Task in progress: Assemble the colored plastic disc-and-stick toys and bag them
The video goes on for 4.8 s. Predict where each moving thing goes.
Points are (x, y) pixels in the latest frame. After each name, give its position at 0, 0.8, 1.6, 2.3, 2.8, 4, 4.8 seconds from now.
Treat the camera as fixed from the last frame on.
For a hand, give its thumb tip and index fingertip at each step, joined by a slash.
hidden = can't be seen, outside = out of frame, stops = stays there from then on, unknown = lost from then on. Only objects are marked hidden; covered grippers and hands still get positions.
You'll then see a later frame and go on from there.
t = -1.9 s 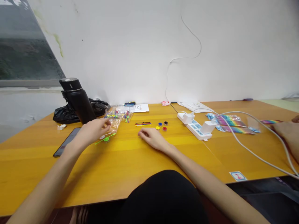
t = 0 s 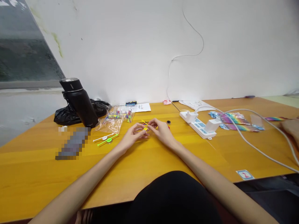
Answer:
yellow plastic disc: (145, 129) (142, 126) (144, 127) (145, 128) (146, 128) (141, 124) (145, 118)
left hand: (148, 131)/(146, 129) (143, 127)/(142, 123) (145, 130)/(145, 125) (145, 129)/(147, 126) (146, 130)/(147, 127) (142, 126)/(142, 122) (145, 131)/(147, 132)
right hand: (148, 126)/(149, 126) (146, 129)/(146, 128) (145, 129)/(146, 128) (144, 129)/(141, 129) (144, 131)/(144, 131) (141, 133)/(143, 138) (144, 128)/(143, 131)

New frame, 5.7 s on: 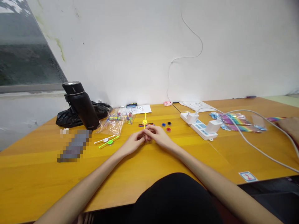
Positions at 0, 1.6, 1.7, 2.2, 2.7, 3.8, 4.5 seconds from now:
yellow plastic disc: (145, 122) (100, 154) stops
yellow plastic stick: (145, 123) (100, 153) stops
red plastic disc: (168, 129) (168, 129) (168, 129) (156, 133) (146, 135) (147, 136) (148, 136)
right hand: (144, 130)/(144, 135) (122, 141)/(120, 143) (142, 126)/(141, 128) (155, 135)/(154, 133) (149, 130)/(146, 130) (151, 129)/(148, 127) (150, 130)/(146, 128)

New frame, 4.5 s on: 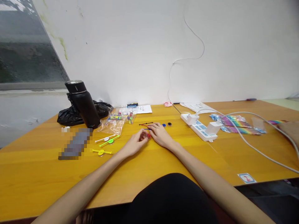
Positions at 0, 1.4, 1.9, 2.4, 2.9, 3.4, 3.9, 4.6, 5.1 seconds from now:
red plastic disc: (149, 136) hidden hidden hidden hidden hidden hidden hidden (139, 126)
red plastic stick: (146, 126) (142, 131) (142, 136) (145, 139) (145, 140) (145, 140) (143, 139) (143, 126) (145, 124)
left hand: (149, 138)/(149, 137) (138, 133)/(141, 129) (140, 134)/(140, 135) (144, 138)/(145, 139) (145, 137)/(146, 139) (143, 137)/(143, 139) (141, 138)/(141, 138) (144, 128)/(145, 128) (142, 128)/(141, 124)
right hand: (150, 130)/(146, 128) (148, 132)/(144, 133) (152, 131)/(147, 130) (153, 130)/(149, 130) (151, 132)/(145, 130) (152, 130)/(147, 130) (150, 132)/(145, 133) (144, 130)/(143, 133) (146, 127)/(146, 129)

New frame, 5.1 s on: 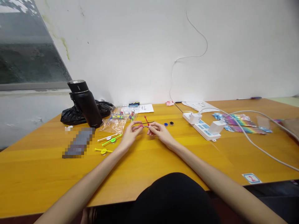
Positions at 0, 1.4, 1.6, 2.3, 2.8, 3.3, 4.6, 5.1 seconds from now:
red plastic disc: (141, 126) (146, 126) (147, 128) (148, 129) (147, 128) (145, 127) (124, 135) (118, 139)
red plastic stick: (148, 123) (145, 125) (146, 126) (146, 128) (146, 127) (144, 127) (124, 136) (119, 139)
left hand: (144, 127)/(143, 123) (148, 128)/(149, 125) (148, 130)/(151, 127) (149, 131)/(151, 128) (147, 129)/(150, 128) (145, 126)/(145, 126) unknown
right hand: (148, 127)/(148, 128) (147, 128)/(148, 123) (146, 130)/(142, 128) (147, 132)/(142, 128) (146, 131)/(143, 130) (144, 136)/(145, 139) (130, 142)/(131, 145) unknown

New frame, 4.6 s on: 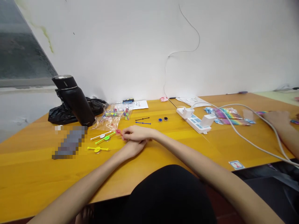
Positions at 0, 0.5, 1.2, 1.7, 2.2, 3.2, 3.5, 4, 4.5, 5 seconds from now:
red plastic disc: (118, 132) (113, 136) (105, 143) stops
red plastic stick: (119, 133) (113, 137) (104, 143) stops
blue plastic disc: (160, 120) (160, 120) (156, 121) (154, 121) (139, 127) (136, 124) (138, 124) (139, 125) stops
blue plastic stick: (143, 123) (143, 123) (143, 123) (143, 123) (143, 124) (143, 125) (150, 122) (138, 123) stops

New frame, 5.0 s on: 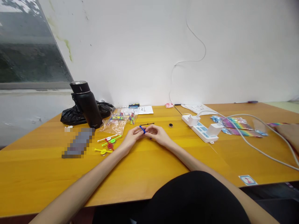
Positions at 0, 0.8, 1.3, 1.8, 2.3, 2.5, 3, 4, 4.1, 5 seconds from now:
blue plastic disc: (144, 131) (146, 130) (146, 132) (148, 132) (148, 133) (148, 133) (148, 133) (141, 125) (143, 120) (152, 112)
blue plastic stick: (143, 129) (145, 130) (146, 134) (148, 135) (148, 136) (149, 136) (148, 136) (142, 125) (143, 121) (152, 113)
left hand: (146, 131)/(147, 128) (147, 131)/(149, 129) (148, 131)/(149, 129) (150, 133)/(153, 131) (150, 133)/(152, 132) (150, 134)/(152, 133) (151, 134)/(153, 133) (139, 123)/(141, 122) (138, 122)/(141, 122) (151, 139)/(154, 141)
right hand: (145, 134)/(146, 132) (145, 134)/(146, 127) (144, 134)/(141, 131) (146, 135)/(142, 137) (146, 136)/(141, 137) (146, 136)/(141, 136) (146, 136)/(141, 137) (145, 132)/(145, 137) (146, 128)/(146, 133) (152, 122)/(149, 124)

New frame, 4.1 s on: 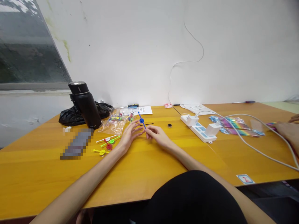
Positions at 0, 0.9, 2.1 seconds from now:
blue plastic disc: (142, 121) (150, 112) (115, 146)
blue plastic stick: (142, 121) (151, 113) (116, 146)
left hand: (137, 123)/(140, 122) (150, 139)/(153, 141) (150, 147)/(156, 142)
right hand: (145, 129)/(145, 134) (151, 122)/(148, 125) (128, 138)/(130, 143)

